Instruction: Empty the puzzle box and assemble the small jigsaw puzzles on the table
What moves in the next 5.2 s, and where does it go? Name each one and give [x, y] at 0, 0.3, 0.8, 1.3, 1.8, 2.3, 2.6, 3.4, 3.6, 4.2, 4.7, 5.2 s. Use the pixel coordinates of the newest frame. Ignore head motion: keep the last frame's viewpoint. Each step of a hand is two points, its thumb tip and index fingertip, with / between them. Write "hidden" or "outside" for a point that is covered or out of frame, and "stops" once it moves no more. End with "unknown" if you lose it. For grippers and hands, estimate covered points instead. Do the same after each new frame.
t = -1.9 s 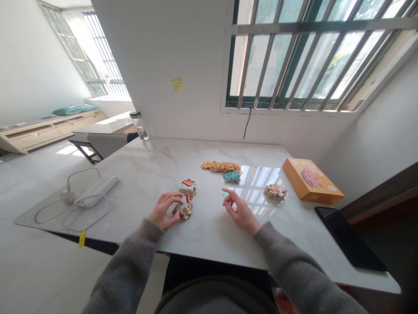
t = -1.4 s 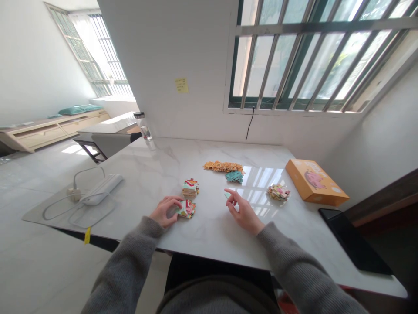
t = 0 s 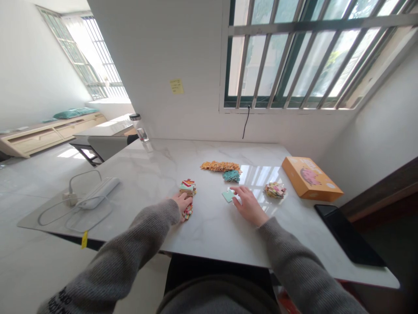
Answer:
mint green puzzle piece: [228, 195] [228, 194] [224, 206] [223, 208] [211, 193] [188, 184] stops
left hand: [182, 219]/[190, 205] [189, 219]/[194, 201] [218, 215]/[220, 206] [217, 214]/[218, 208] [203, 199]/[207, 193] [181, 188]/[186, 184] [181, 189]/[185, 186] [235, 188]/[237, 175] [240, 186]/[241, 176] [238, 195]/[240, 189] [233, 195]/[235, 186] [230, 191]/[232, 182]
right hand: [234, 198]/[229, 190] [228, 200]/[229, 188] [230, 212]/[220, 194] [226, 214]/[220, 196] [230, 201]/[228, 184] [229, 204]/[223, 190] [229, 204]/[223, 191] [254, 181]/[260, 169] [256, 181]/[263, 169] [246, 183]/[241, 177] [238, 181]/[234, 179] [242, 185]/[238, 180]

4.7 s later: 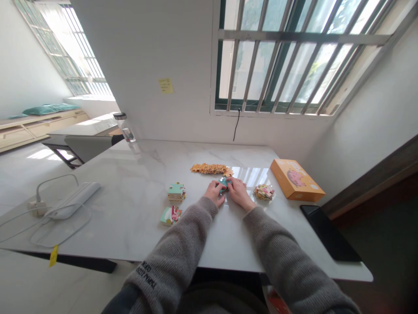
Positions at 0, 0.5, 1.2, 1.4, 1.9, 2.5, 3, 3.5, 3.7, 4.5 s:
short stack of green and red puzzle pieces: [170, 215] [170, 215] [170, 215] [170, 215] [170, 215] [170, 215] [170, 215] [164, 212] stops
stack of teal-backed puzzle pieces: [223, 186] [222, 188] [215, 181] [216, 183] [224, 199] [223, 199] [220, 200] [219, 200] [220, 199] [219, 203]
left hand: [223, 198]/[226, 189] [220, 195]/[223, 185] [215, 185]/[214, 180] [215, 187]/[214, 181] [222, 198]/[221, 190] [218, 202]/[217, 188] [214, 207]/[209, 190] [208, 202]/[204, 188] [205, 201]/[201, 187] [214, 209]/[215, 197]
right hand: [229, 184]/[225, 182] [233, 188]/[228, 183] [225, 198]/[225, 193] [223, 208]/[225, 201] [234, 197]/[231, 198] [227, 205]/[226, 201] [227, 205]/[225, 202] [227, 205]/[226, 202] [227, 205]/[225, 202] [223, 207]/[217, 195]

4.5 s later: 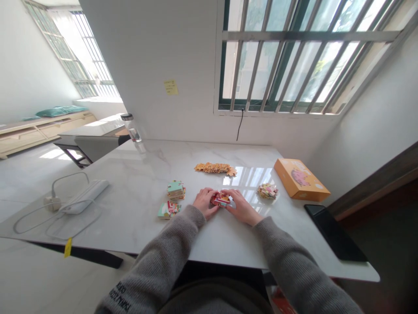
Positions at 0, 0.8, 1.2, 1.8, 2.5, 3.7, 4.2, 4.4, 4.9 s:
red striped puzzle piece: [221, 198] [222, 199] [222, 197] [270, 187] stops
pink and red puzzle piece: hidden hidden hidden [219, 197] [219, 197] [224, 201] [223, 200] [223, 199] [236, 191]
left hand: [218, 206]/[219, 195] [219, 209]/[218, 194] [220, 207]/[218, 193] [216, 205]/[217, 195] [213, 205]/[215, 194] [218, 212]/[226, 199] [223, 211]/[221, 199] [219, 208]/[222, 198] [219, 208]/[222, 195]
right hand: [227, 205]/[220, 193] [229, 196]/[225, 194] [226, 206]/[222, 192] [271, 191]/[271, 184] [239, 204]/[230, 196] [227, 200]/[226, 188] [227, 200]/[226, 189] [227, 201]/[226, 189] [242, 198]/[240, 190]

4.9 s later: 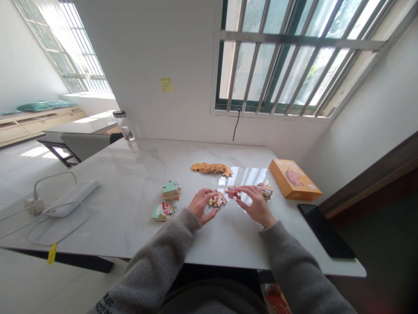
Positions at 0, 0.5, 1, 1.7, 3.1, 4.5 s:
stack of teal-backed puzzle pieces: [217, 201] [217, 200] [216, 200] [216, 204] [221, 212] [214, 196]
pink and red puzzle piece: [233, 192] [264, 187] stops
multicolored edge puzzle piece: hidden hidden [217, 198] [217, 200] [218, 199] [170, 186]
left hand: [215, 209]/[219, 196] [209, 204]/[212, 197] [214, 209]/[214, 199] [215, 212]/[220, 199] [216, 218]/[224, 211] [165, 192]/[168, 187]
right hand: [238, 199]/[237, 191] [267, 191]/[268, 188] [225, 209]/[220, 198] [224, 206]/[223, 206] [225, 202]/[222, 191] [233, 200]/[228, 190]

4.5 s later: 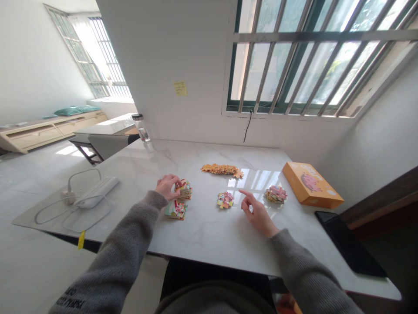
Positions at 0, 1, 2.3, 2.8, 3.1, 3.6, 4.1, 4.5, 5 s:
short stack of green and red puzzle pieces: [176, 210] [176, 210] [176, 210] [176, 210] [176, 210] [176, 210] [176, 210] [180, 214] [172, 202]
tall stack of puzzle pieces: [184, 191] [185, 189] [183, 190] [182, 187] [180, 180] stops
multicolored edge puzzle piece: [182, 185] [186, 183] [183, 185] [182, 181] [180, 176] stops
left hand: [178, 190]/[180, 186] [179, 199]/[192, 171] [177, 199]/[182, 174] [178, 196]/[183, 171] [177, 189]/[181, 169] [174, 188]/[176, 167] [170, 215]/[176, 191] [176, 222]/[191, 210] [173, 207]/[179, 202]
right hand: [244, 202]/[239, 191] [187, 200]/[187, 175] [192, 198]/[197, 182] [191, 191]/[195, 182] [186, 184]/[191, 175] [191, 190]/[191, 178] [239, 200]/[232, 195] stops

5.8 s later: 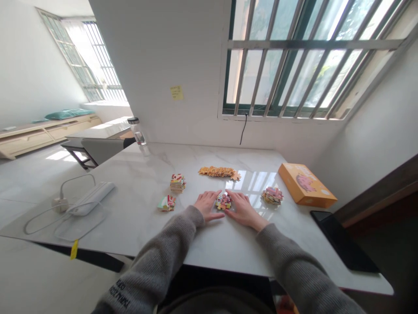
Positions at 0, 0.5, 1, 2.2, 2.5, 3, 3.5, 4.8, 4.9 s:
pink and yellow patterned puzzle piece: [223, 201] [223, 205] [228, 198] [275, 191] stops
red and lime puzzle piece: hidden hidden hidden [224, 206] [224, 206] [224, 206] [225, 206] [229, 199] [240, 193]
left hand: [222, 216]/[222, 192] [219, 217]/[223, 198] [225, 211]/[229, 197] [220, 207]/[223, 202] [219, 206]/[222, 202] [218, 212]/[222, 207] [220, 212]/[222, 208] [224, 210]/[224, 198] [223, 211]/[224, 198]
right hand: [227, 211]/[225, 191] [227, 215]/[224, 196] [231, 199]/[229, 190] [279, 192]/[280, 190] [277, 194]/[277, 192] [241, 205]/[235, 202] [227, 213]/[224, 205] [237, 204]/[234, 193] [247, 199]/[244, 189]

